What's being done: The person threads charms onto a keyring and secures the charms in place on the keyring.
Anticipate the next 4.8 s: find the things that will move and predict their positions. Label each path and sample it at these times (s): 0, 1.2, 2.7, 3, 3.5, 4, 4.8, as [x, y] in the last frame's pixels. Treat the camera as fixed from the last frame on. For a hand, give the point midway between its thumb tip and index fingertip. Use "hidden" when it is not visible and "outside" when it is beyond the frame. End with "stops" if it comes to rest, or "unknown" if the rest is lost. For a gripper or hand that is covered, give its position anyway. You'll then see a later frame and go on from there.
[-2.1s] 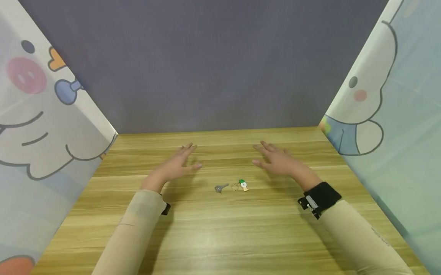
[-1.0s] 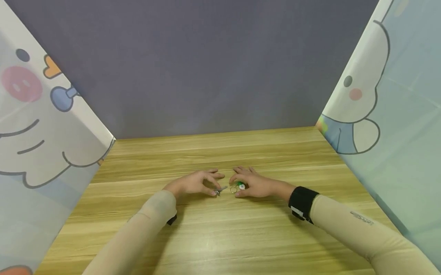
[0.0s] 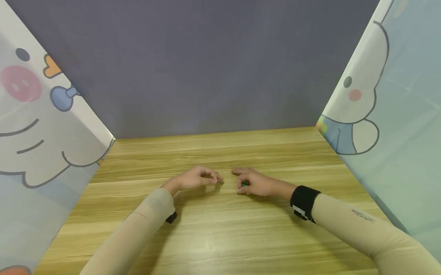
small metal key: [218, 181] [224, 168] [226, 173] [226, 174] [227, 180] [230, 176] [226, 171]
keyring with green and white cartoon charm: [243, 186] [242, 173] [241, 175] [240, 175] [244, 178] [244, 178] [242, 174]
left hand: [216, 186] [223, 171] [225, 172] [225, 172] [226, 176] [230, 175] [228, 163]
right hand: [239, 194] [233, 167] [233, 172] [234, 173] [235, 177] [234, 173] [233, 168]

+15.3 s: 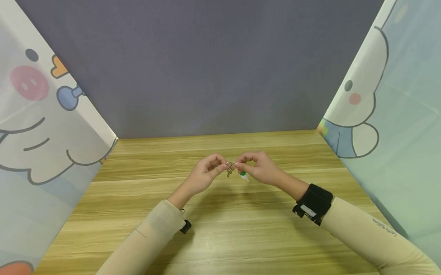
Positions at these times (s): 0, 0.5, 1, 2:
small metal key: [229, 171] [228, 174] [224, 181] [227, 193]
keyring with green and white cartoon charm: [243, 173] [242, 172] [246, 178] [247, 191]
left hand: [226, 169] [229, 168] [229, 178] [229, 191]
right hand: [235, 170] [235, 168] [237, 174] [239, 187]

